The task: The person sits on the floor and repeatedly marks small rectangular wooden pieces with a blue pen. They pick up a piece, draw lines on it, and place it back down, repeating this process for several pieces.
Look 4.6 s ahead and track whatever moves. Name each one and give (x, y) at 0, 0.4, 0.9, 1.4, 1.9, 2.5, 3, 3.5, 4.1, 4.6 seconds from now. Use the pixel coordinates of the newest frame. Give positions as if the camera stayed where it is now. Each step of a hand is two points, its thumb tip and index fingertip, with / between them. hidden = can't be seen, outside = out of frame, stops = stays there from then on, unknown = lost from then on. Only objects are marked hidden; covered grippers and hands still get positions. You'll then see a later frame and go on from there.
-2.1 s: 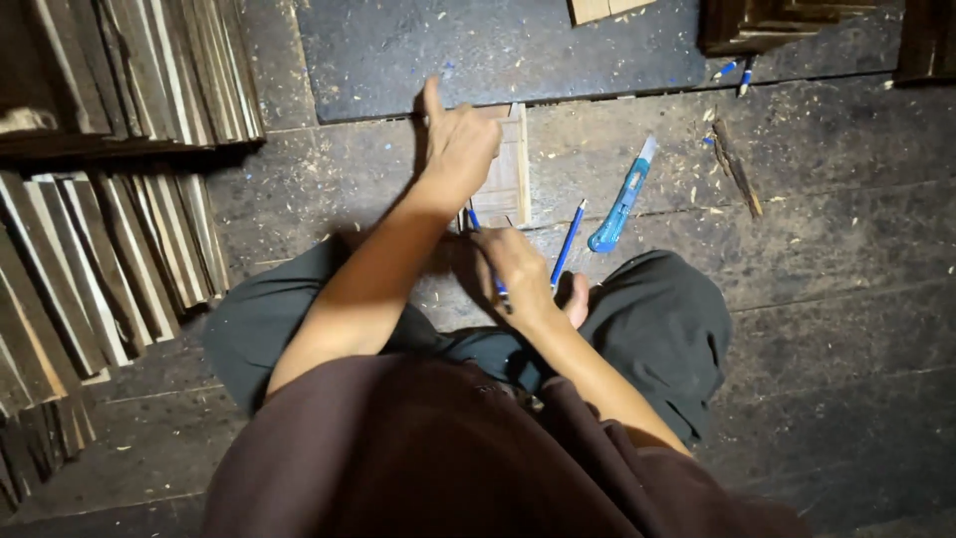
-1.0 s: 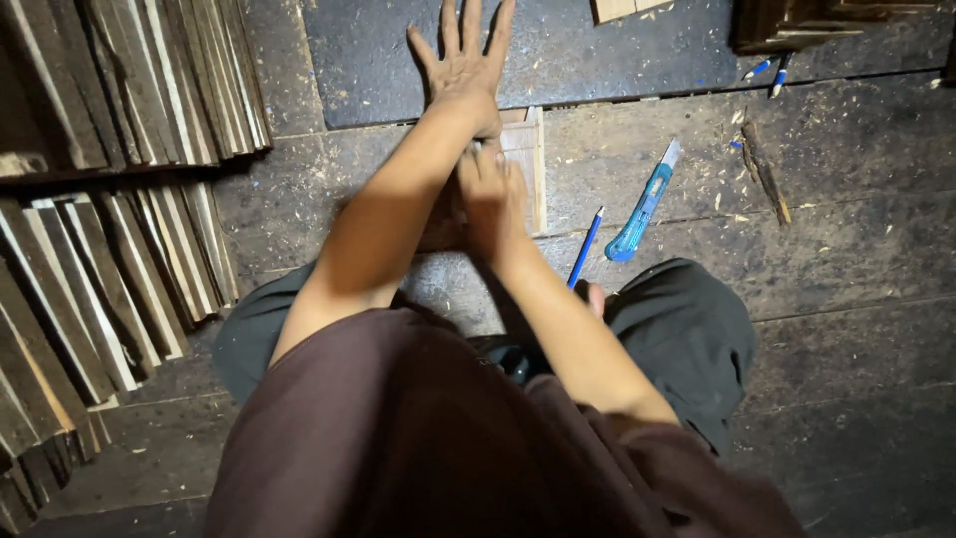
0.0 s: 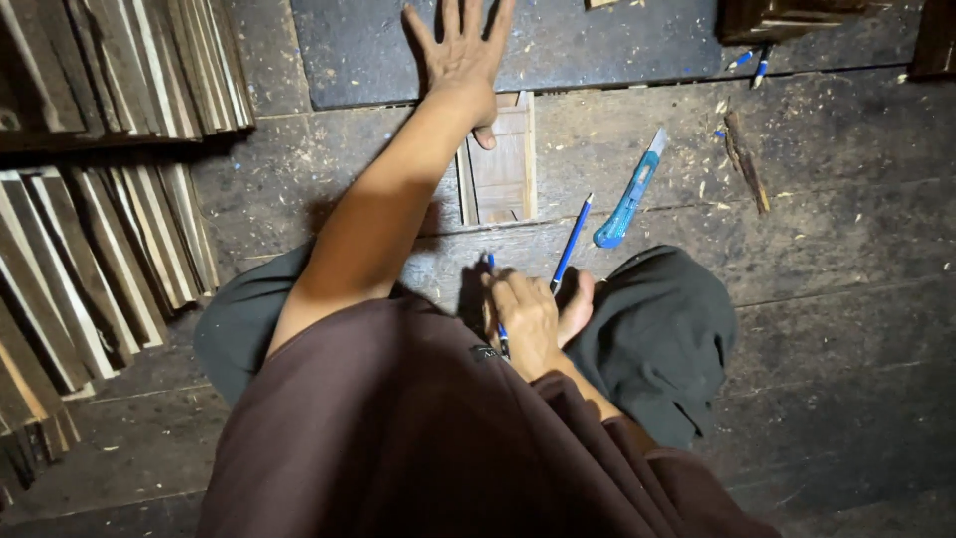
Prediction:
blue pen: (497, 306) (471, 215) (505, 304) (559, 183) (583, 262) (527, 125) (527, 106) (537, 55) (548, 111) (533, 34)
left hand: (495, 144)/outside (491, 141)/outside (483, 135)/outside (493, 199)/(487, 143) (491, 200)/(488, 148) (497, 193)/(488, 148) (496, 199)/(487, 147) (492, 201)/(496, 146) (484, 191)/(486, 146) (480, 187)/(488, 147)
right hand: (487, 294)/(486, 287) (470, 216)/(464, 191) (491, 284)/(487, 278) (543, 162)/(542, 165) (558, 237)/(555, 246) (497, 112)/(501, 107) (498, 100)/(502, 110) (527, 86)/(528, 86) (513, 106)/(518, 105) (509, 79)/(509, 79)

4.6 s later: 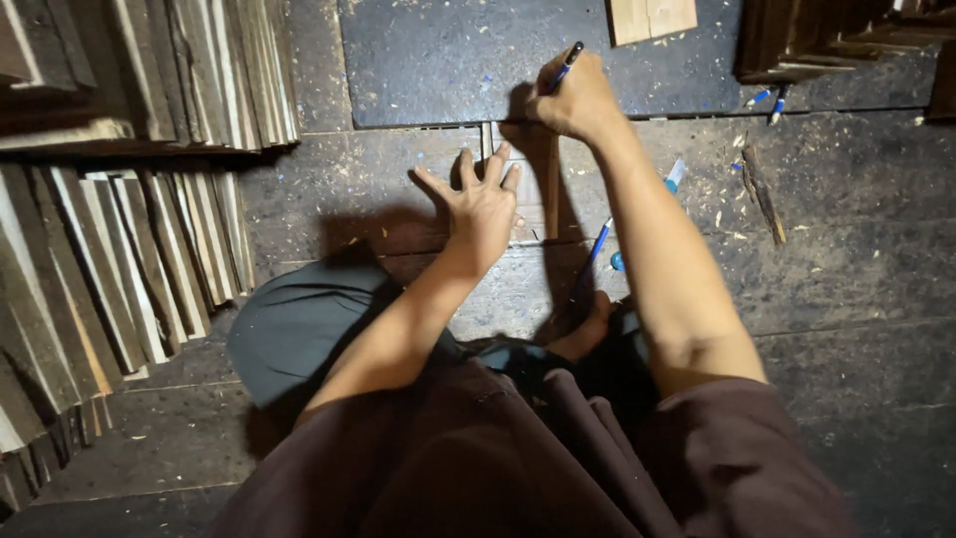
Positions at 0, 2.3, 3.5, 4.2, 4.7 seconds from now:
blue pen: (562, 72) (541, 288) (527, 292) (600, 212) (616, 236)
right hand: (536, 111)/(537, 111) (533, 276)/(533, 271) (522, 273)/(525, 286) (582, 190)/(583, 189) (579, 218)/(579, 225)

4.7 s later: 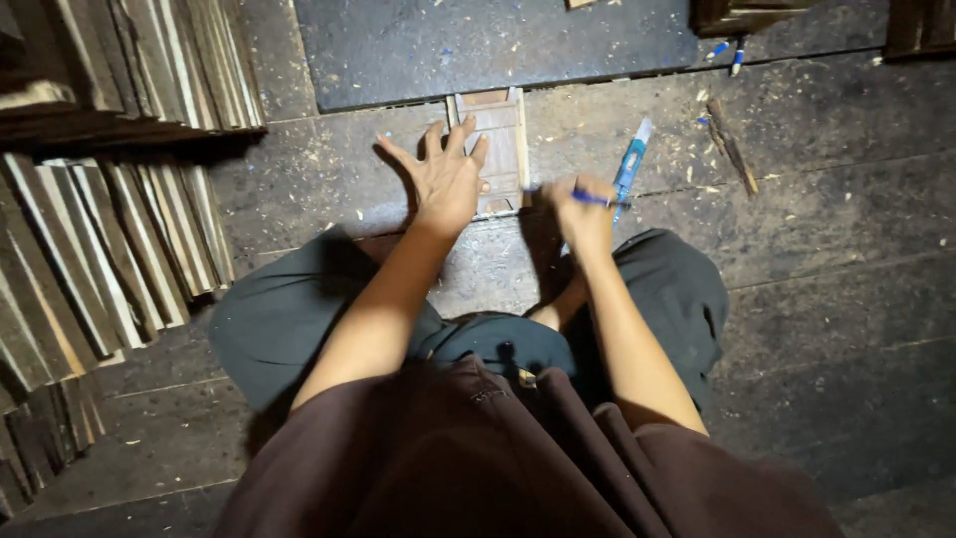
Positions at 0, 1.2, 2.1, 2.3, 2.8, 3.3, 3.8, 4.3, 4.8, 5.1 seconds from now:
blue pen: (589, 197) (457, 133) (570, 198) (526, 212) (563, 232) (561, 293) (575, 337) (566, 334) (563, 319) (562, 321)
notched wooden template: (494, 152) (496, 144) (567, 135) (578, 146) stops
brown wooden board with pale edges: (490, 152) (490, 152) (485, 151) (485, 150) (485, 197) (423, 296) (343, 405) outside outside outside
left hand: (474, 186)/(486, 144) (479, 126)/(492, 16) (462, 195)/(437, 160) (467, 193)/(443, 161) (455, 227)/(438, 194) (372, 360)/(352, 313) (289, 496)/(248, 461) outside outside outside
right hand: (551, 182)/(552, 190) (454, 171)/(451, 169) (534, 184)/(571, 156) (510, 197)/(524, 177) (529, 238)/(532, 227) (521, 302)/(521, 285) (538, 336)/(531, 330) (557, 326)/(544, 320) (556, 306)/(545, 308) (544, 305)/(535, 306)

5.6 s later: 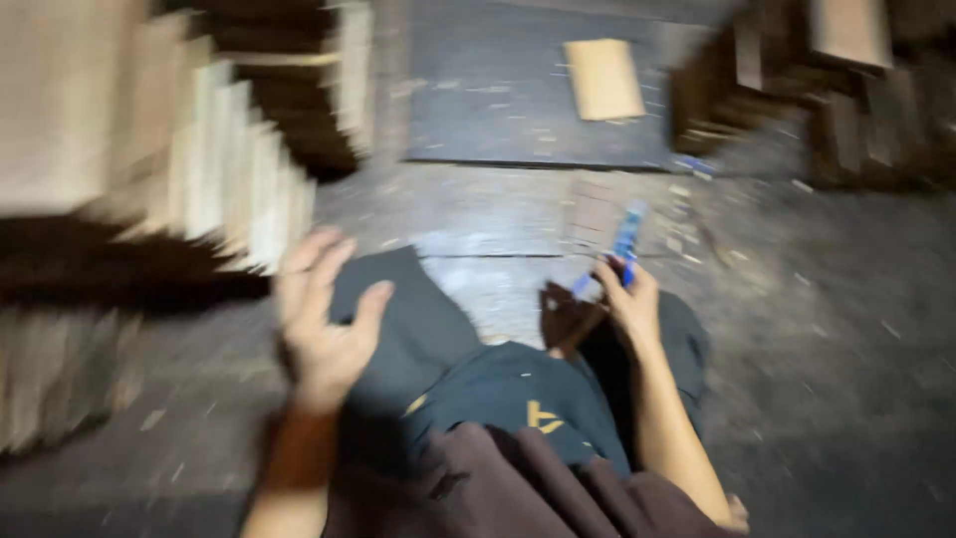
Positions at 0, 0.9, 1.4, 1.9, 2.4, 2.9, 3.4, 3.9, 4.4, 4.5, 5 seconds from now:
blue pen: (629, 271) (889, 68) (657, 225) (576, 263) (568, 256) (579, 254) (586, 252) stops
wooden board with reddish streak: hidden (855, 21) (684, 109) (526, 204) (499, 223) (516, 213) (526, 217) (482, 217) stops
left hand: (378, 278)/(352, 250) (464, 213)/(456, 201) (464, 212)/(451, 199) (447, 186)/(468, 177) (445, 179)/(475, 168) (461, 223)/(493, 194) (486, 216)/(500, 207) (466, 224)/(458, 219) stops
right hand: (602, 262)/(603, 265) (839, 51)/(868, 52) (743, 163)/(662, 182) (566, 253)/(555, 235) (531, 243)/(542, 231) (548, 237)/(557, 231) (570, 226)/(564, 231) (562, 242)/(592, 228) (565, 243)/(592, 229) (566, 244)/(592, 230) (563, 234)/(582, 222)

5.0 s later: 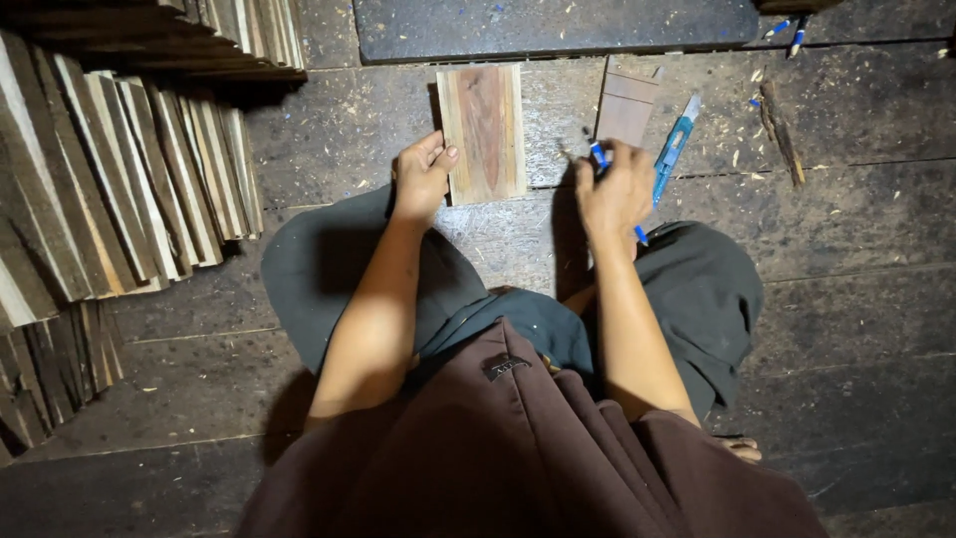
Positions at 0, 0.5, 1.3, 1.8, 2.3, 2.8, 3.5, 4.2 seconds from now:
blue pen: (617, 191) (625, 186) (592, 183) (570, 182) (515, 192) (553, 162) (526, 174) (608, 157)
notched wooden template: (626, 114) (624, 113) (582, 111) (544, 121) (479, 130) (512, 142) (503, 137) (588, 118)
wooden board with reddish streak: (482, 133) (473, 131) (474, 124) (472, 123) (471, 123) (510, 127) (496, 131) (532, 132)
left hand: (449, 150)/(442, 132) (451, 144)/(442, 126) (445, 144)/(431, 117) (442, 141)/(428, 115) (458, 140)/(429, 113) (485, 158)/(466, 113) (480, 151)/(464, 122) (482, 154)/(483, 126)
right hand: (581, 165)/(607, 147) (587, 170)/(622, 151) (563, 167)/(609, 135) (530, 179)/(572, 143) (489, 177)/(515, 151) (500, 160)/(529, 150) (472, 177)/(528, 144) (568, 145)/(580, 126)

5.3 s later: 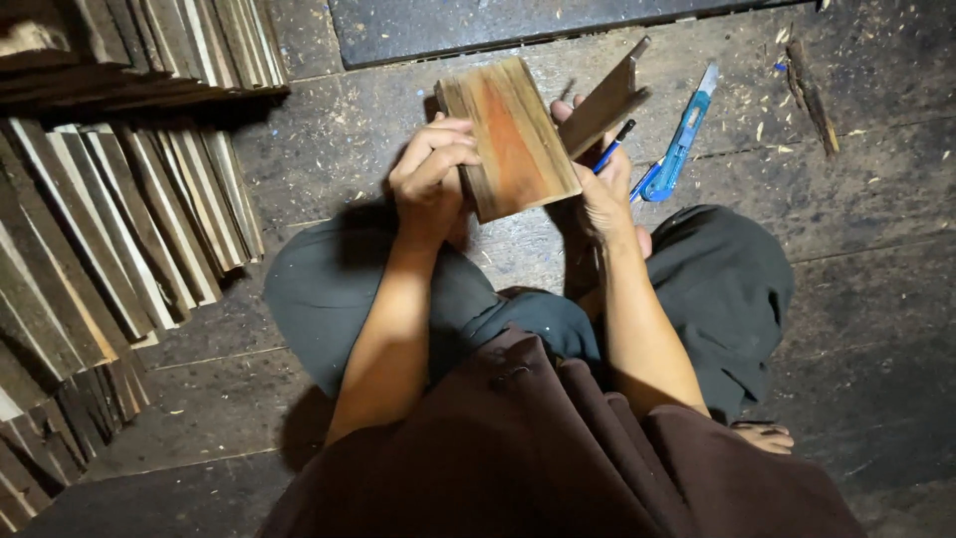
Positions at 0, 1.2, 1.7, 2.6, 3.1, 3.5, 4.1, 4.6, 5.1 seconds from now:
blue pen: (605, 158) (614, 149) (531, 179) (521, 173) (521, 170) (524, 171) (523, 172) (583, 165) (584, 161)
notched wooden template: (602, 108) (595, 115) (507, 147) (476, 116) (475, 114) (476, 115) (477, 117) (539, 109) (541, 105)
wooden board with reddish streak: (508, 139) (471, 122) stops
left hand: (451, 142)/(476, 165) (475, 164)/(420, 87) (476, 203)/(436, 100) (455, 154)/(438, 94) (453, 151)/(436, 94) (451, 155)/(437, 93) (452, 196)/(448, 106) (509, 194)/(512, 99) (513, 195)/(511, 94)
right hand: (566, 163)/(575, 102) (568, 147)/(596, 142) (492, 178)/(522, 172) (490, 173)/(512, 135) (490, 173)/(509, 133) (490, 175)/(510, 133) (494, 181)/(511, 139) (550, 169)/(570, 132) (551, 167)/(570, 138)

